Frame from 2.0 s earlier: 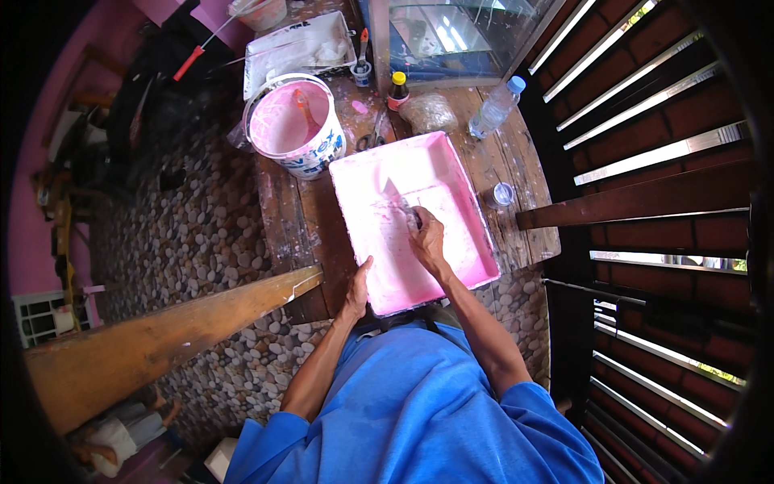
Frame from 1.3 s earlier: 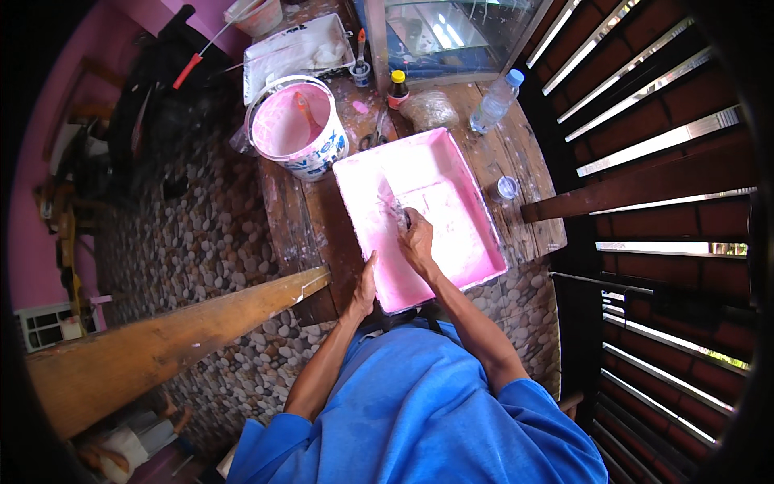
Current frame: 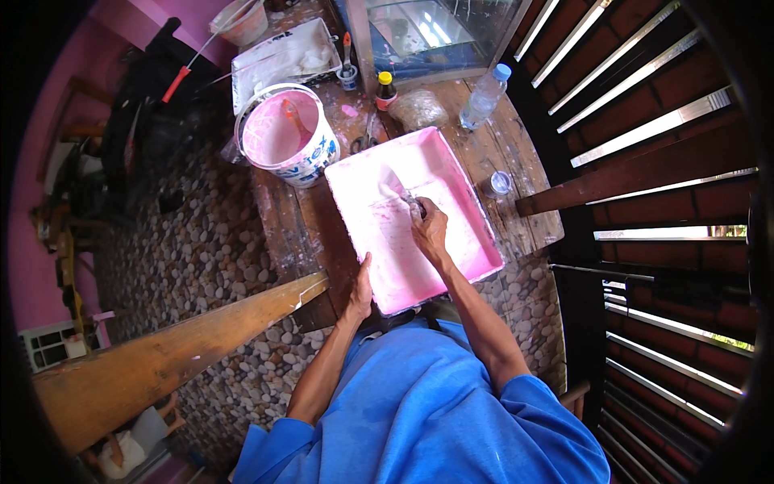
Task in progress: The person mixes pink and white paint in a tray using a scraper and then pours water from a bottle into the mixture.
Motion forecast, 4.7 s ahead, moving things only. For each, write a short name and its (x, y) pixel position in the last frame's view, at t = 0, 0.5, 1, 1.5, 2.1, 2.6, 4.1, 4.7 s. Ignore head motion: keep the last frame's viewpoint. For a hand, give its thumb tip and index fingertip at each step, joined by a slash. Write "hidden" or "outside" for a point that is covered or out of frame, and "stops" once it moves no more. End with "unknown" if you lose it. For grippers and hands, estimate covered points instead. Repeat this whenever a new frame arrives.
metal paint scraper: (404, 195) (381, 207) (381, 210) (425, 195) (450, 174) (418, 161) (405, 198) (384, 208)
right hand: (411, 207)/(413, 202) (394, 215)/(395, 209) (391, 215)/(393, 210) (439, 206)/(440, 199) (456, 188)/(461, 182) (419, 160)/(423, 160) (410, 210)/(412, 208) (394, 212)/(394, 210)

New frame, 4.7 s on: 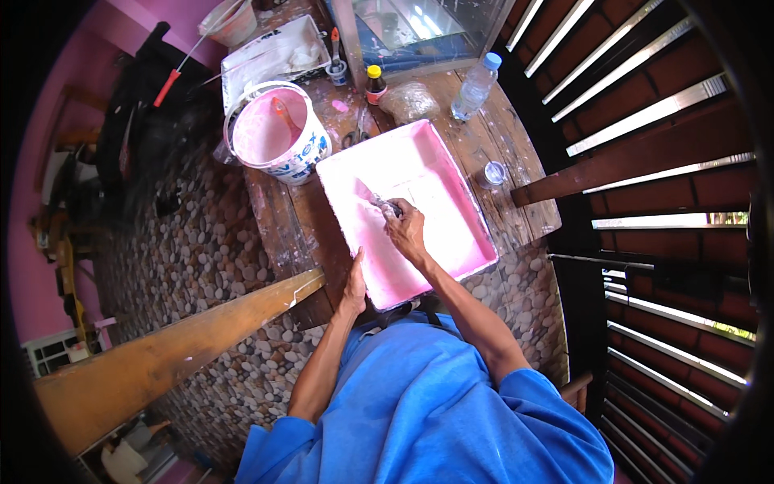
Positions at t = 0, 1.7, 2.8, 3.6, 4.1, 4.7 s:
metal paint scraper: (379, 202) (417, 193) (437, 222) (418, 174) (446, 190) (467, 160)
left hand: (362, 250)/(366, 248) (359, 245)/(376, 242) stops
right hand: (388, 206)/(389, 204) (432, 228)/(436, 214) (462, 253)/(458, 234) (444, 193)/(432, 176) (458, 209)/(458, 196) (488, 171)/(489, 165)

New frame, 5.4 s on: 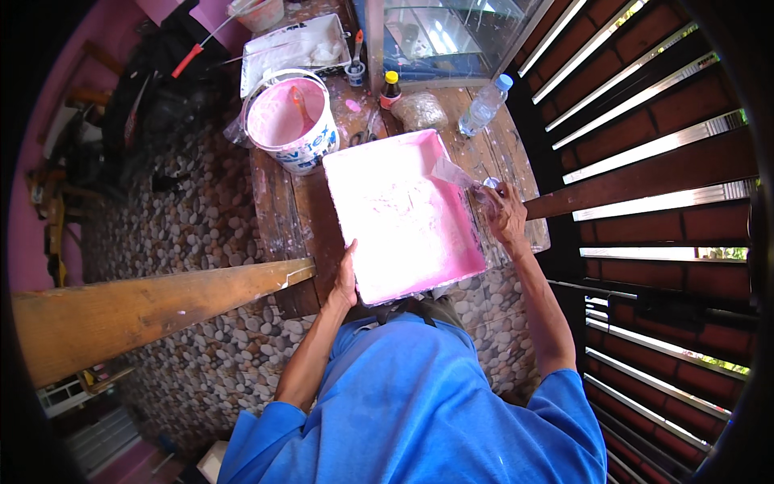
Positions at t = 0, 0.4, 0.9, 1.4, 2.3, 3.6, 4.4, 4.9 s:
pink paint tray: (403, 217) (403, 217) (403, 216) (402, 220) (403, 217) (431, 285) (332, 361) (254, 367)
metal paint scraper: (463, 180) (474, 175) (436, 146) (355, 86) hidden hidden hidden hidden
left hand: (357, 240)/(375, 239) (356, 242)/(372, 239) (359, 248)/(376, 245) (367, 278)/(378, 267) (362, 256)/(374, 256) (364, 306)/(376, 286) (301, 406)/(298, 380) (238, 409)/(235, 386)
right hand: (491, 206)/(484, 187) (501, 202)/(491, 182) (461, 173)/(461, 162) (370, 105)/(367, 92) (438, 317)/(435, 319) (477, 339)/(472, 322) outside outside

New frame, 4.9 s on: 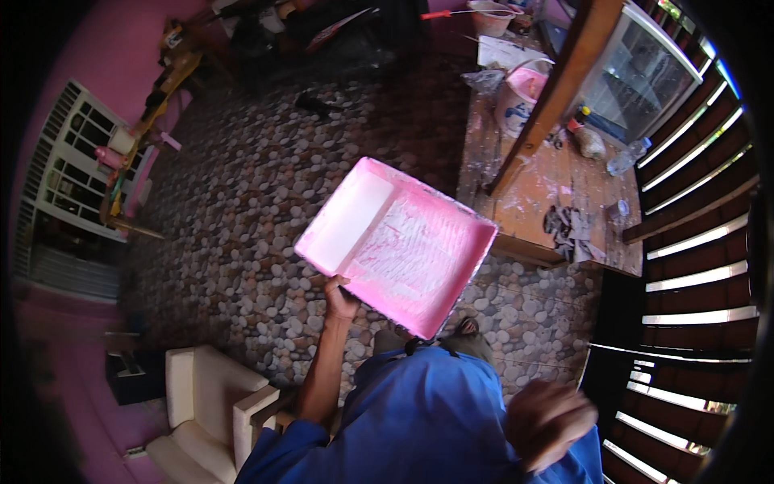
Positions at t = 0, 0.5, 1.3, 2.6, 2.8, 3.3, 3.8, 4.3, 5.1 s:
pink paint tray: (398, 246) (358, 208) (341, 96) (324, 40) (308, 46) (252, 74) (188, 142) (141, 205) (104, 258)
long paint roller with red handle: (466, 12) (466, 12) (466, 12) (482, 24) (452, 10) (315, 14) (231, 90) (178, 156) (131, 217)
left hand: (342, 282)/(350, 260) (313, 239)/(321, 223) (295, 114)/(303, 109) (299, 53)/(301, 56) (288, 61)/(289, 64) (240, 94)/(239, 96) (185, 161)/(183, 164) (140, 218)/(139, 223) (101, 271)/(102, 274)
right hand: (543, 458)/(531, 463) (508, 131)/(535, 201) (410, 93)/(412, 99) (454, 30)/(453, 33) (426, 27)/(429, 29) (339, 37)/(343, 37) (266, 88)/(265, 85) (202, 141)/(202, 140) (143, 206)/(143, 203)

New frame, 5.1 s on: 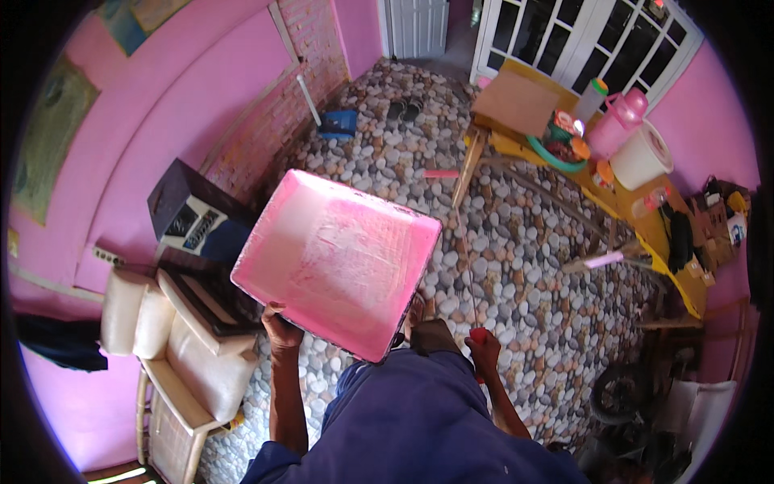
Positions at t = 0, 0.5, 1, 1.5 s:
pink paint tray: (337, 263) (368, 106) (395, 36) (414, 5)
long paint roller with red handle: (467, 266) (447, 112) (452, 48) (454, 18)
left hand: (281, 306)/(284, 284) (314, 126)/(319, 121) (358, 40)/(361, 39) (387, 3)/(390, 4)
right hand: (469, 338)/(477, 335) (453, 185)/(457, 184) (452, 101)/(455, 104) (456, 52)/(459, 54)

